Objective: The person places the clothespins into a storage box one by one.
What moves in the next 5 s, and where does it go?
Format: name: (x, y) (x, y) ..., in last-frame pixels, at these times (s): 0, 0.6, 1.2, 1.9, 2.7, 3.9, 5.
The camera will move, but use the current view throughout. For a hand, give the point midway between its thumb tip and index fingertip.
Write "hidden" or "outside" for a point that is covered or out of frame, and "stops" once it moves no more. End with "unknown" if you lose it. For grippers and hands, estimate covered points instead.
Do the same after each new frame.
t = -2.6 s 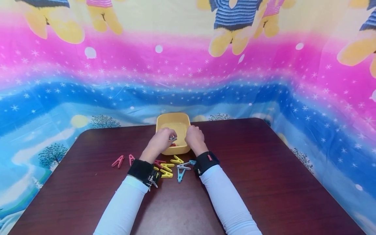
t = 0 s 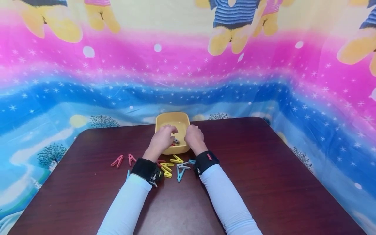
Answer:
red clothespin: (118, 161) (118, 161) (118, 161) (118, 160) hidden hidden (173, 133)
left hand: (177, 135) (159, 129) (126, 149) (123, 159) (122, 161) (123, 154) (177, 134)

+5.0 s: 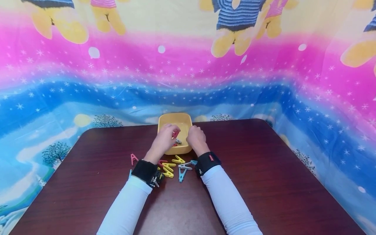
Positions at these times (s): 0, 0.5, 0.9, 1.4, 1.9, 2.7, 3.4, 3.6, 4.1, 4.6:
red clothespin: (175, 134) (179, 138) (179, 140) (180, 144) stops
left hand: (179, 135) (183, 139) (185, 139) (183, 139) (180, 137) (149, 133) (137, 154) (138, 156) (136, 157) (135, 155)

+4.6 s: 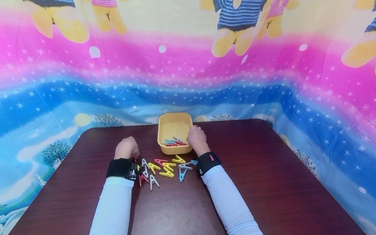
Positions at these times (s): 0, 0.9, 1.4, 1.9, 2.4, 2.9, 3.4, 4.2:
red clothespin: (134, 158) hidden hidden (161, 129) (172, 132) (174, 140) (173, 143) (173, 143)
left hand: (136, 155) (138, 152) (146, 139) (166, 129) (175, 134) (175, 136) (173, 136) (169, 132)

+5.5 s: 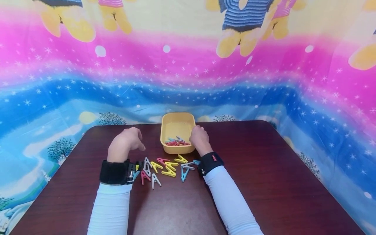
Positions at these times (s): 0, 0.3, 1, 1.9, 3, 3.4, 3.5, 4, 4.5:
grey clothespin: (147, 163) (147, 163) (147, 162) hidden (151, 135) (162, 135) (163, 135) (175, 136) (176, 137)
left hand: (143, 146) (147, 155) (149, 162) (150, 155) (152, 137) (167, 127) (170, 127) (175, 134) (175, 135)

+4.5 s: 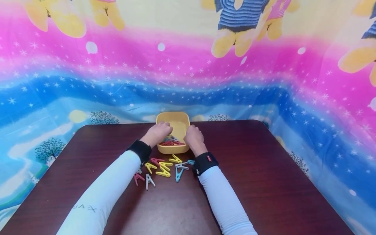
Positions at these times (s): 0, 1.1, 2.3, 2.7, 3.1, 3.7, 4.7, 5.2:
blue clothespin: hidden hidden hidden hidden hidden (132, 157) (137, 155) (139, 150)
left hand: (169, 135) (165, 129) (128, 167) (129, 162) (138, 153) (133, 158) (138, 155) (140, 151)

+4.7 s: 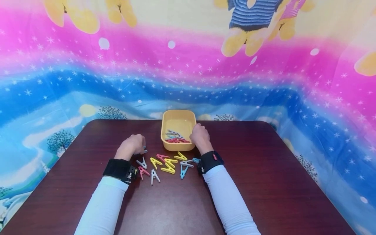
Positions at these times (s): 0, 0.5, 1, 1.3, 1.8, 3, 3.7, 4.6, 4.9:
blue clothespin: (143, 151) (145, 146) (147, 138) (152, 131) (173, 125) (188, 135) stops
left hand: (144, 151) (146, 147) (148, 139) (153, 131) (174, 126) (190, 129) (175, 119) (146, 157) (146, 161)

